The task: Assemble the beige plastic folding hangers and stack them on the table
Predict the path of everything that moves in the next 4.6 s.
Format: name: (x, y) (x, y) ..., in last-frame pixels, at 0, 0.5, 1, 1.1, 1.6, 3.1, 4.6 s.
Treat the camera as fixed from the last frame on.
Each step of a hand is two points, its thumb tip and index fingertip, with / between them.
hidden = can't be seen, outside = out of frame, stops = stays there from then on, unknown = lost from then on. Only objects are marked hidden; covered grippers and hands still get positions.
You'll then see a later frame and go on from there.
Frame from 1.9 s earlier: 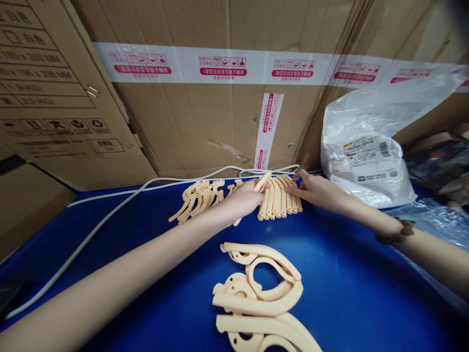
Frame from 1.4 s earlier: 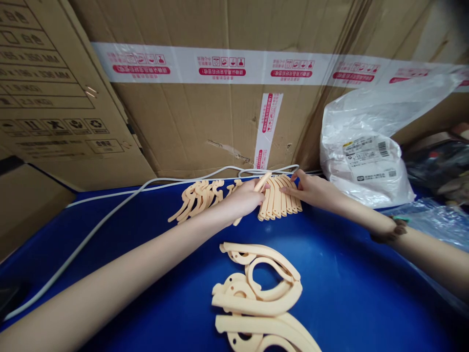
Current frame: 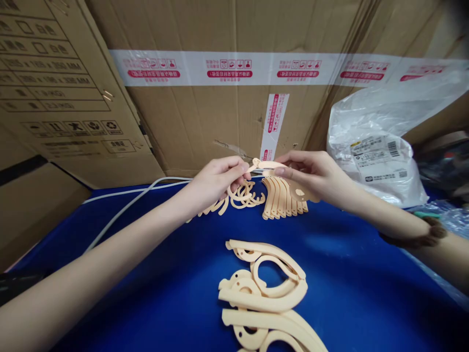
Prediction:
beige folding hanger half: (270, 166) (329, 203) (279, 168) (270, 167) (254, 173) (297, 195) hidden
beige hanger hook: (254, 166) (244, 176) hidden hidden hidden hidden hidden
short beige hanger end piece: hidden (370, 231) (248, 194) (237, 196) (233, 189) (217, 200) hidden
left hand: (247, 166)/(247, 180) (243, 178)/(241, 191) (260, 178)/(261, 197) (256, 176)/(258, 190) (250, 174)/(252, 182) (223, 189)/(224, 181) (244, 234)/(244, 240)
right hand: (276, 169)/(273, 175) (281, 160)/(272, 174) (311, 148)/(310, 145) (306, 152)/(303, 147) (276, 179)/(268, 179) (295, 202)/(287, 202) (263, 251)/(257, 237)

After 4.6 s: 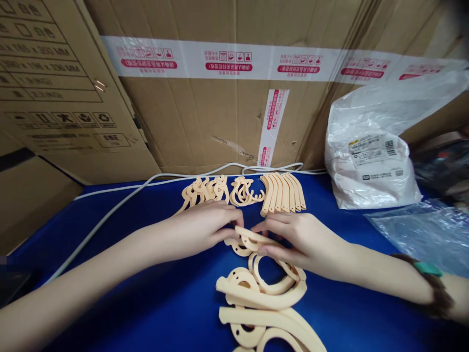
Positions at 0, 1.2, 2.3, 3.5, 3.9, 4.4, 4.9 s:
beige folding hanger: (273, 262) (351, 228) (260, 199) hidden (282, 179) (332, 213) (277, 186)
beige hanger hook: hidden hidden hidden hidden (240, 201) (244, 174) hidden
short beige hanger end piece: hidden hidden hidden hidden (296, 227) (371, 243) (245, 220)
left hand: (242, 232)/(242, 238) (217, 174)/(209, 174) (263, 213)/(262, 213) unknown
right hand: (261, 248)/(255, 235) (289, 173)/(278, 178) (286, 178)/(283, 189) (277, 171)/(276, 187) (283, 173)/(281, 175) (283, 167)/(278, 181) (311, 159)/(316, 157)

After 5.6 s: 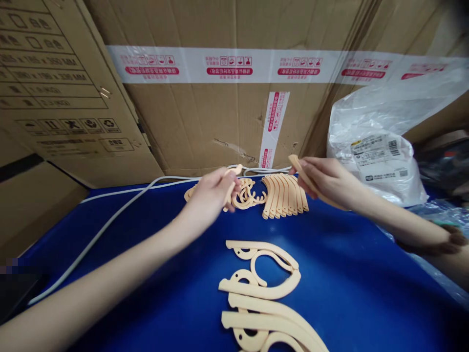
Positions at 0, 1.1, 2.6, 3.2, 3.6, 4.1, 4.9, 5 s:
beige folding hanger: (311, 183) (301, 195) hidden hidden hidden hidden hidden hidden
beige folding hanger: (267, 270) (267, 270) (267, 270) (267, 270) (267, 270) (268, 270) (273, 249) (276, 239)
short beige hanger end piece: (231, 188) (215, 195) hidden hidden hidden hidden hidden hidden
left hand: (237, 174)/(241, 188) (224, 198)/(220, 183) (275, 217)/(277, 201) (275, 222)/(276, 197) (267, 218)/(272, 195) (243, 256)/(242, 242) (255, 218)/(251, 215) (259, 209)/(254, 209)
right hand: (295, 165)/(298, 183) (305, 200)/(295, 199) (304, 206)/(291, 196) (303, 201)/(298, 187) (302, 204)/(297, 189) (281, 246)/(271, 240) (265, 220)/(263, 220) (269, 206)/(265, 203)

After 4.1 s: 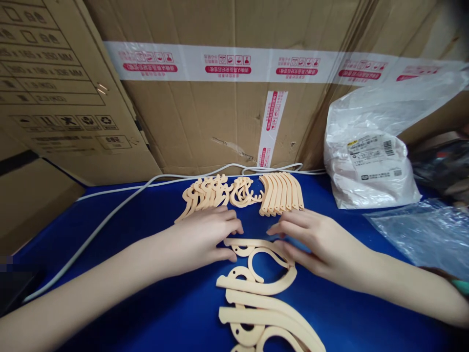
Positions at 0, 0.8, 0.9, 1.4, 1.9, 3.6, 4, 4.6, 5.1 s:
beige folding hanger: (264, 267) (270, 246) (273, 236) (316, 216) (364, 219) (258, 186) (252, 173) (271, 173) (327, 212)
beige hanger hook: hidden hidden hidden hidden hidden hidden hidden (252, 212) (243, 178)
short beige hanger end piece: hidden hidden hidden (245, 211) (206, 187) hidden hidden hidden hidden
left hand: (240, 254)/(239, 240) (252, 215)/(248, 213) (255, 207)/(251, 207) (250, 178)/(246, 192) (216, 176)/(209, 181) (266, 196)/(269, 188) (261, 154)/(261, 177) (265, 174)/(249, 197) (249, 176)/(245, 189)
right hand: (277, 243)/(268, 238) (262, 218)/(260, 218) (266, 204)/(262, 201) (280, 184)/(282, 195) (297, 161)/(278, 172) (294, 179)/(294, 175) (291, 174)/(290, 173) (287, 175)/(285, 174) (289, 164)/(277, 176)

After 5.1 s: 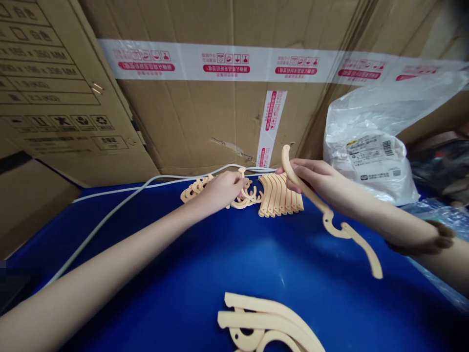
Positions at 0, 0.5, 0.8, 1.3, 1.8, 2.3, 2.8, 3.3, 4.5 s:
beige folding hanger: (328, 213) (274, 182) (260, 192) (285, 169) (290, 191) (290, 192) hidden hidden hidden
beige folding hanger: (271, 328) (271, 328) (271, 328) (271, 328) (271, 328) (270, 328) (264, 331) (298, 283) (246, 181)
short beige hanger end piece: (363, 246) (249, 225) (247, 214) (203, 185) hidden hidden hidden hidden hidden
left hand: (249, 177)/(245, 190) (266, 192)/(267, 208) (257, 192)/(261, 204) (211, 177)/(211, 186) (228, 238)/(228, 226) (233, 314)/(236, 303) (243, 300)/(238, 313) (236, 212)/(236, 231) (244, 178)/(249, 192)
right hand: (288, 165)/(277, 178) (307, 162)/(310, 159) (287, 194)/(276, 194) (285, 168)/(279, 173) (281, 199)/(269, 198) (278, 199)/(268, 197) (271, 342)/(278, 330) (254, 221)/(253, 222) (280, 147)/(286, 142)

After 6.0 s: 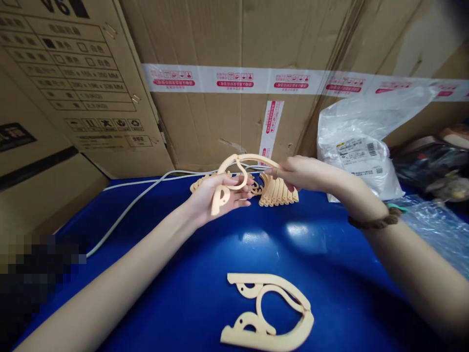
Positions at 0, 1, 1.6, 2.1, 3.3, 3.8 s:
beige folding hanger: (240, 171) (235, 174) (220, 189) (250, 198) (252, 205) (237, 170)
long curved beige hanger arm: hidden hidden (284, 177) (275, 182) (274, 183) (267, 192)
left hand: (240, 187)/(253, 180) (248, 181)/(250, 184) (237, 169)/(232, 184) (263, 194)/(266, 192) (262, 203)/(265, 203) (248, 163)/(252, 156)
right hand: (263, 174)/(281, 188) (258, 170)/(254, 166) (280, 168)/(280, 174) (274, 170)/(276, 170) (276, 179)/(272, 169) (264, 174)/(256, 180)

